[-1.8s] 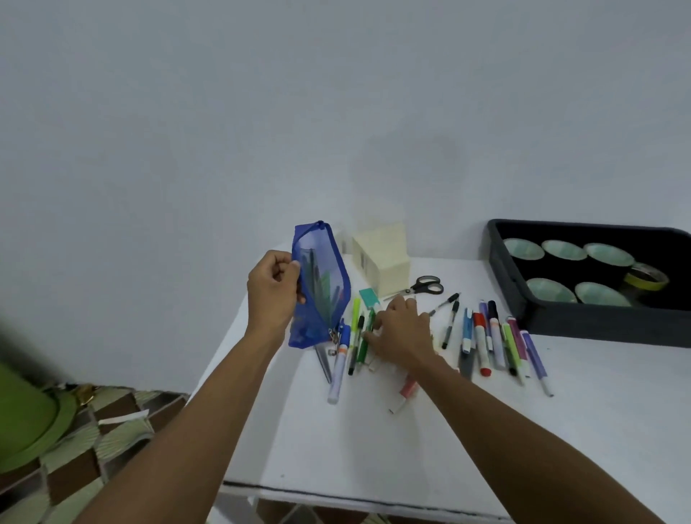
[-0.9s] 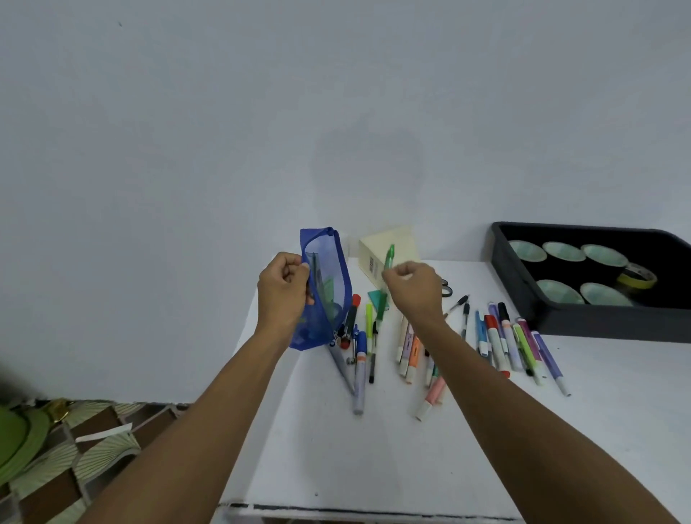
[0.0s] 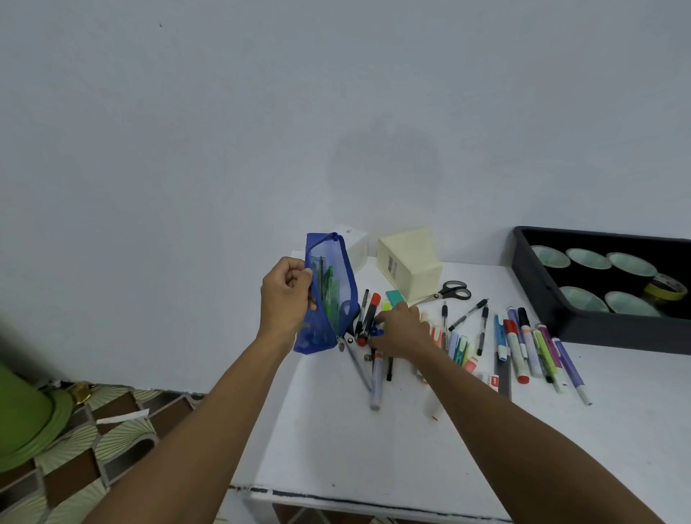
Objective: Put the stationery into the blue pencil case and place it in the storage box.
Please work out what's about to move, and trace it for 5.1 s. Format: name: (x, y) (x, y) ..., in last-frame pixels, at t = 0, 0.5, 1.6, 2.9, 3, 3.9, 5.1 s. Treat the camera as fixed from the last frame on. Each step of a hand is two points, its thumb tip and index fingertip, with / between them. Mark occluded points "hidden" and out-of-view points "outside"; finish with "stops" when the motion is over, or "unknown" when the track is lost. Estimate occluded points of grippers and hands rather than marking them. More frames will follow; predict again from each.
blue mesh pencil case: (327, 293) (333, 299) (400, 301) (452, 314) (455, 313) (429, 298) (434, 289)
thin pen with blue cap: (377, 332) (387, 291) hidden hidden hidden hidden hidden
left hand: (304, 270)/(309, 275) (314, 274)/(318, 280) (380, 274)/(384, 279) (431, 283)/(435, 289) (431, 283)/(436, 288) (406, 269)/(411, 276) (379, 283)/(379, 280)
right hand: (372, 339)/(377, 322) (391, 279)/(395, 275) (471, 335)/(465, 327) (489, 362)/(506, 360) (491, 362)/(509, 360) (478, 285)/(461, 279) (497, 286)/(505, 266)

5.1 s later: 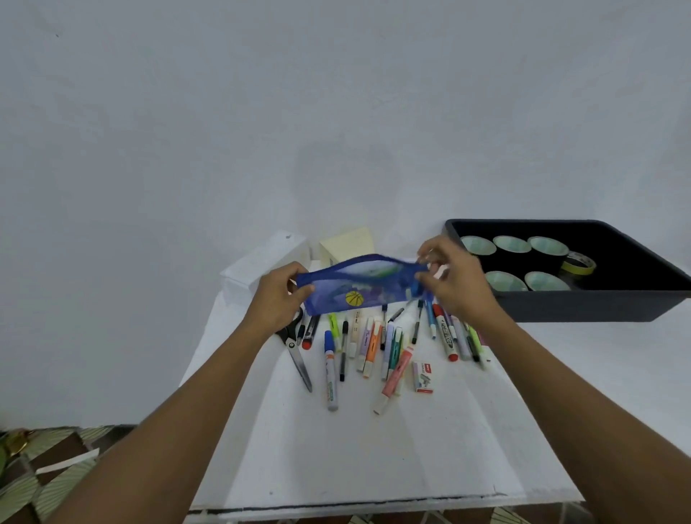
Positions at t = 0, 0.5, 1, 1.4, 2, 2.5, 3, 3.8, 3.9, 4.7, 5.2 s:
blue mesh pencil case: (362, 285) (365, 322) (379, 313) (368, 322) (381, 303) (387, 332) (393, 323) (549, 252) (567, 255) (547, 303) (542, 303)
left hand: (310, 284)/(309, 282) (320, 314)/(318, 306) (357, 296)/(351, 286) (404, 285)/(396, 288) (336, 270)/(336, 281) (332, 297)/(329, 308) (338, 317)/(337, 318) (533, 244)/(528, 231) (561, 249)/(557, 236) (578, 290)/(567, 284) (561, 277)/(545, 275)
right hand: (418, 276)/(422, 257) (424, 317)/(429, 307) (419, 296)/(422, 290) (402, 292)/(403, 288) (434, 285)/(434, 279) (452, 329)/(448, 321) (451, 322)/(451, 325) (644, 243)/(649, 231) (660, 242)/(665, 231) (604, 280)/(620, 296) (598, 277)/(606, 299)

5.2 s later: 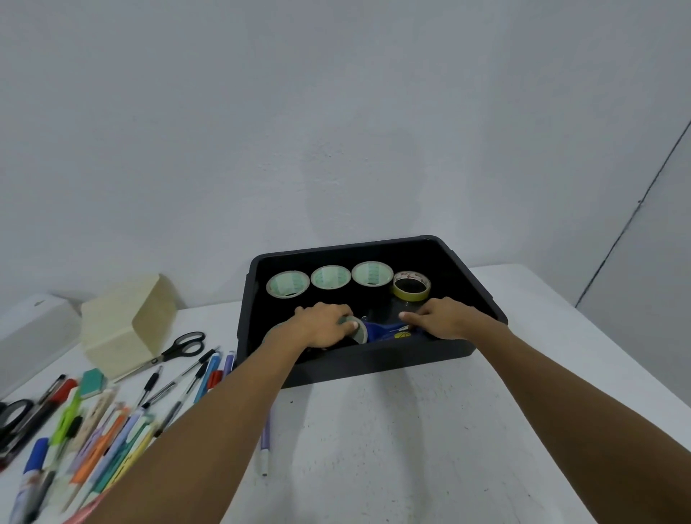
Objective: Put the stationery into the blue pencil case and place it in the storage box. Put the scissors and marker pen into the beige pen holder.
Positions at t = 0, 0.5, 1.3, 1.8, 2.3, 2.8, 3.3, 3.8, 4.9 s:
blue mesh pencil case: (393, 332) (445, 326) stops
beige pen holder: (126, 325) (126, 325) (126, 325) (127, 321) (149, 299) (147, 308) (149, 301) (161, 304) (148, 303)
white tiered organizer: (35, 340) (35, 340) (35, 340) (35, 340) (35, 340) (35, 340) (58, 337) (86, 325) (86, 291)
small black scissors: (167, 354) (167, 354) (167, 354) (161, 379) stops
tape roll with pale green core: (354, 330) (340, 332) stops
left hand: (355, 320)/(352, 315) (299, 322)/(294, 325) (77, 326)/(84, 301) (144, 320)/(121, 291) (115, 315)/(120, 294) (100, 316)/(115, 305) (41, 343)/(30, 298) (49, 308)/(63, 286) (43, 310)/(43, 262)
right hand: (399, 314)/(417, 336) (343, 318)/(351, 322) (145, 364)/(156, 354) (154, 367)/(155, 367) (141, 325)/(152, 318) (138, 329)/(168, 305) (103, 332)/(159, 284) (126, 338)/(175, 292) (112, 336)/(165, 290)

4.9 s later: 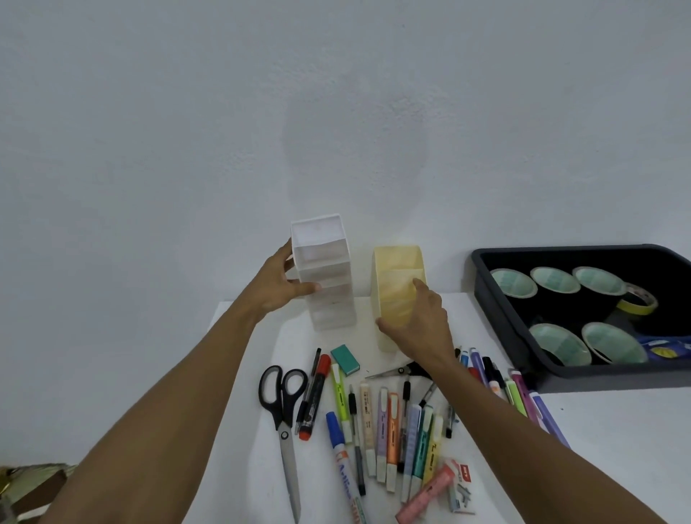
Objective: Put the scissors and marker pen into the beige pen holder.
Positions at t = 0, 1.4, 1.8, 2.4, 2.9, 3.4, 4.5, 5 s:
beige pen holder: (398, 291) (392, 294) (394, 298) (394, 298) (401, 297) (411, 302) stops
white tiered organizer: (324, 271) (313, 275) stops
small black scissors: (406, 371) (406, 371) (406, 371) (426, 343) (403, 246) (389, 265) stops
large black scissors: (283, 425) (283, 425) (283, 425) (283, 425) (283, 425) (283, 425) (342, 378) (447, 248)
left hand: (322, 287)/(310, 240) (335, 279)/(311, 238) (346, 293)/(319, 245) (389, 315)/(371, 279) (389, 318)/(369, 282) (363, 323)/(360, 302) (336, 305)/(337, 301) (397, 271)/(384, 265)
right hand: (376, 320)/(416, 279) (367, 319)/(411, 281) (429, 328)/(440, 301) (440, 342)/(443, 334) (412, 232)/(399, 225) (404, 265)/(395, 244) (356, 330)/(354, 312) (450, 216)/(455, 203)

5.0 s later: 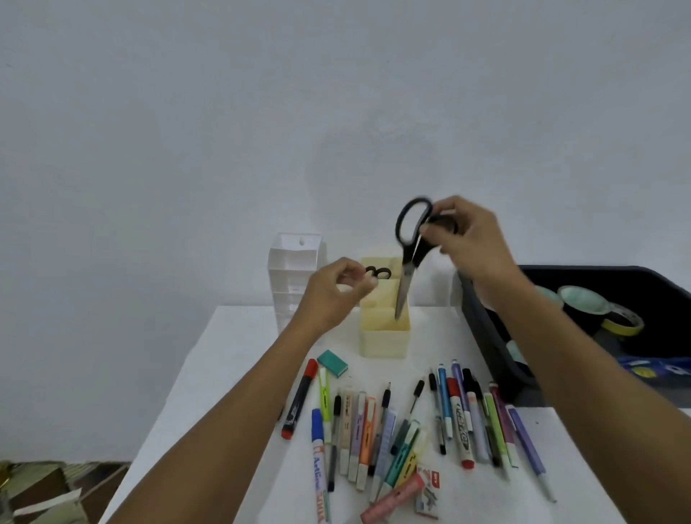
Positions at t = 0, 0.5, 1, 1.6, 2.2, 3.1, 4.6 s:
large black scissors: (411, 257) (383, 255) (371, 265) stops
white marker with blue cap: (320, 466) (320, 466) (320, 466) (320, 466) (320, 466) (303, 455) (384, 291)
white marker with black cap: (475, 414) (475, 414) (475, 414) (475, 414) (475, 414) (475, 414) (407, 291)
left hand: (375, 279)/(365, 273) (368, 327)/(359, 295) (346, 314)/(354, 297) (350, 330)/(365, 313) (350, 369)/(353, 362) (321, 406)/(315, 397) (377, 287)/(385, 275)
right hand: (422, 229)/(425, 217) (387, 238)/(384, 231) (397, 250)/(393, 237) (404, 323)/(406, 305) (456, 378)/(444, 375) (419, 430)/(408, 415) (405, 296)/(402, 289)

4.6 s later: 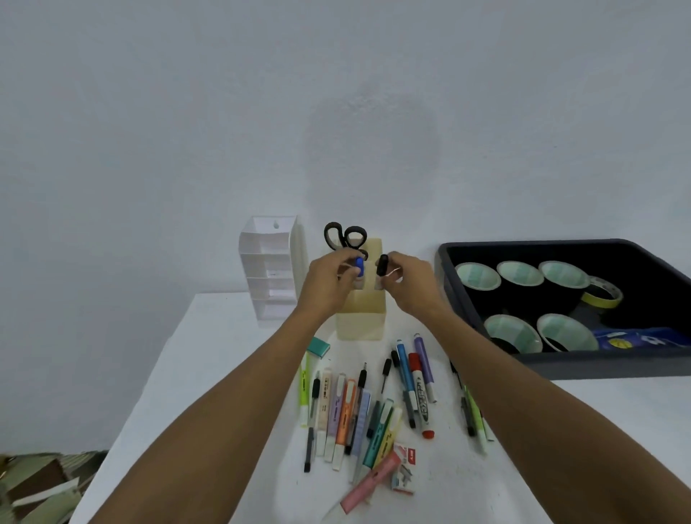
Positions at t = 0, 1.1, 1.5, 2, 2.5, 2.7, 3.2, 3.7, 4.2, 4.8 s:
black marker with red cap: hidden (275, 392) (289, 369) (311, 327) (330, 260) (341, 262) (349, 279) stops
white marker with red cap: (421, 394) (422, 413) (423, 411) (397, 334) (358, 258) (361, 269) (357, 280) stops
left hand: (353, 268)/(361, 256) (300, 358)/(293, 347) (313, 331)/(309, 327) (316, 296)/(329, 289) (329, 255)/(332, 241) (338, 260)/(345, 248) (344, 282)/(346, 263) (343, 291)/(338, 264) (340, 380)/(334, 365) (333, 379)/(329, 372)
right hand: (382, 277)/(380, 270) (416, 367)/(414, 367) (412, 379)/(415, 370) (393, 300)/(380, 292) (366, 252)/(355, 244) (369, 268)/(355, 258) (373, 283)/(375, 255) (387, 294)/(387, 267) (424, 403)/(432, 366) (395, 378)/(407, 366)

